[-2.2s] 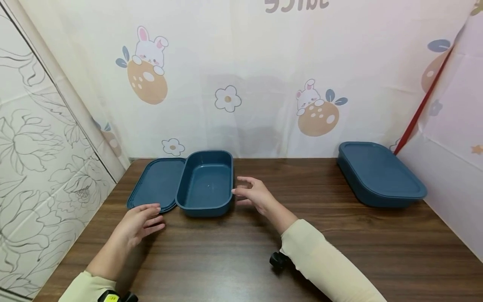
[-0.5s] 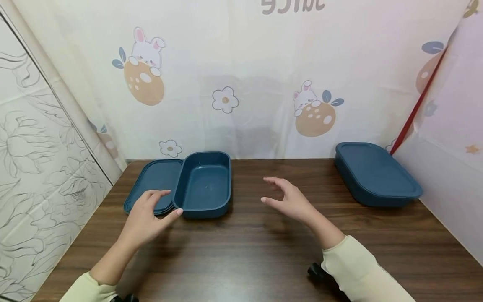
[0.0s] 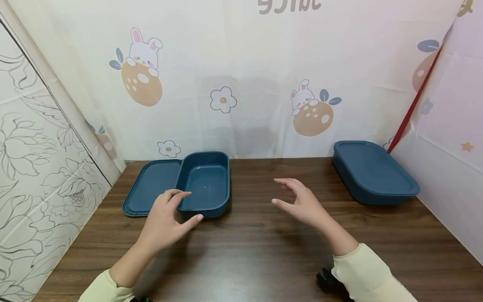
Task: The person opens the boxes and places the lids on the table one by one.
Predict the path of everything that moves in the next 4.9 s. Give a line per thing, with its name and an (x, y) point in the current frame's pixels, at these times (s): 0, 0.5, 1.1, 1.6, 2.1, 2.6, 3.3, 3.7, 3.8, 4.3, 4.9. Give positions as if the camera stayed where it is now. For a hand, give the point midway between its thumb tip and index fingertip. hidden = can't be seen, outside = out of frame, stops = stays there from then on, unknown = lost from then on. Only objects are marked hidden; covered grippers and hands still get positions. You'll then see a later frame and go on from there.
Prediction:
left hand: (202, 207) (227, 212) (248, 214) (263, 217) (276, 218) (288, 218) (303, 219) (312, 216) (313, 216) (327, 214) (341, 206)
right hand: (281, 191) (296, 192) (311, 194) (322, 195) (334, 195) (346, 195) (367, 197) (391, 194) (396, 194) (427, 193) (423, 182)

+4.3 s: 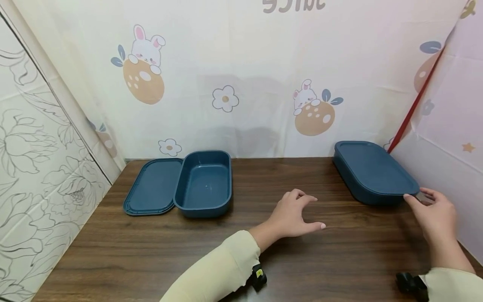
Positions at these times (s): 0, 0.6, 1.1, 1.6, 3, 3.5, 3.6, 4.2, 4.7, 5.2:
dark blue plastic box: (370, 181) (370, 181) (369, 182) (369, 182) (361, 190) (358, 193) (357, 194) (356, 197) (353, 197) (349, 198)
dark blue plastic lid: (377, 168) (377, 168) (375, 168) (374, 169) (365, 178) (360, 182) (359, 184) (357, 186) (354, 187) (350, 188)
left hand: (329, 213) (343, 206) (341, 199) (344, 197) (341, 189) (341, 190) (342, 191) (341, 191) (338, 192) (331, 193)
right hand: (428, 193) (424, 183) unknown

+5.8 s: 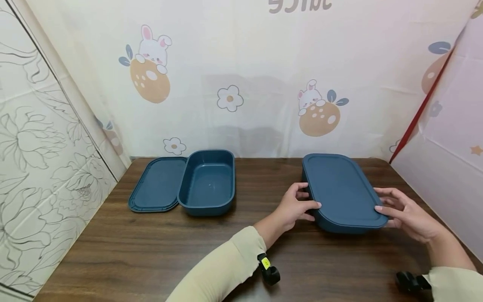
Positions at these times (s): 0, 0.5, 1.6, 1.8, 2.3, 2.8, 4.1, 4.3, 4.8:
dark blue plastic box: (343, 200) (336, 202) (316, 207) (313, 208) (307, 210) (300, 210) (281, 215) stops
dark blue plastic lid: (344, 190) (336, 192) (316, 197) (313, 198) (307, 199) (299, 199) (280, 205) stops
left hand: (324, 196) (317, 200) (296, 205) (292, 206) (285, 208) (277, 209) (258, 214) stops
right hand: (385, 199) (378, 202) (358, 206) (354, 207) (347, 208) (339, 208) (318, 213) stops

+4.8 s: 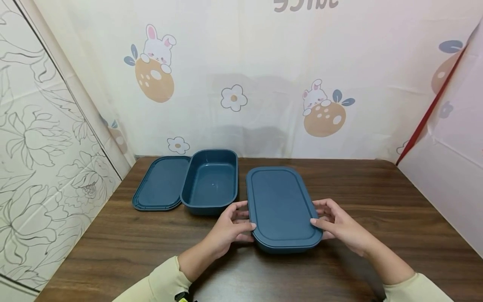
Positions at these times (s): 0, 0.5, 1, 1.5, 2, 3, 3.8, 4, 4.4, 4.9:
dark blue plastic lid: (282, 206) (282, 206) (282, 206) (282, 206) (281, 206) (282, 203) (284, 201) (285, 200) (287, 198) (289, 198)
left hand: (260, 215) (259, 216) (266, 227) (268, 239) (267, 240) (268, 235) (255, 222) (253, 224) stops
right hand: (320, 213) (322, 209) (308, 226) (294, 245) (289, 248) (291, 245) (300, 236) (302, 235) (307, 232) (315, 233)

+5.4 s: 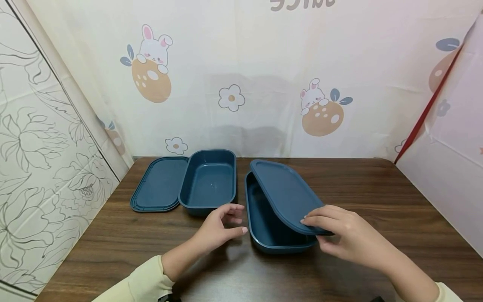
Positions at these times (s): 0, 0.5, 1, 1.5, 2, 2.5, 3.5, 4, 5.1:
dark blue plastic box: (280, 213) (280, 213) (280, 212) (280, 211) (280, 211) (280, 212) (286, 212) (290, 210) (290, 198)
dark blue plastic lid: (291, 196) (295, 194) (298, 193) (301, 192) (312, 187) (323, 183) (342, 186) (351, 185) (358, 181)
left hand: (252, 220) (256, 217) (258, 217) (258, 219) (259, 220) (259, 219) (263, 219) (267, 216) (269, 204)
right hand: (319, 232) (325, 229) (330, 230) (334, 229) (346, 224) (355, 218) (375, 212) (384, 207) (389, 197)

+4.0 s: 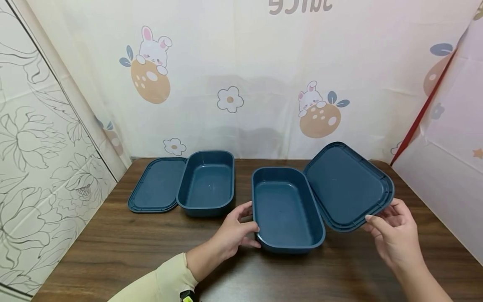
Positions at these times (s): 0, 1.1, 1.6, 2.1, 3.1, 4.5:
dark blue plastic box: (288, 211) (288, 198) (290, 193) (292, 188) (298, 184) hidden
dark blue plastic lid: (348, 186) (354, 182) (352, 178) (350, 175) (350, 175) hidden
left hand: (265, 217) (267, 205) (271, 199) (274, 193) (281, 188) unknown
right hand: (380, 208) (385, 198) unknown

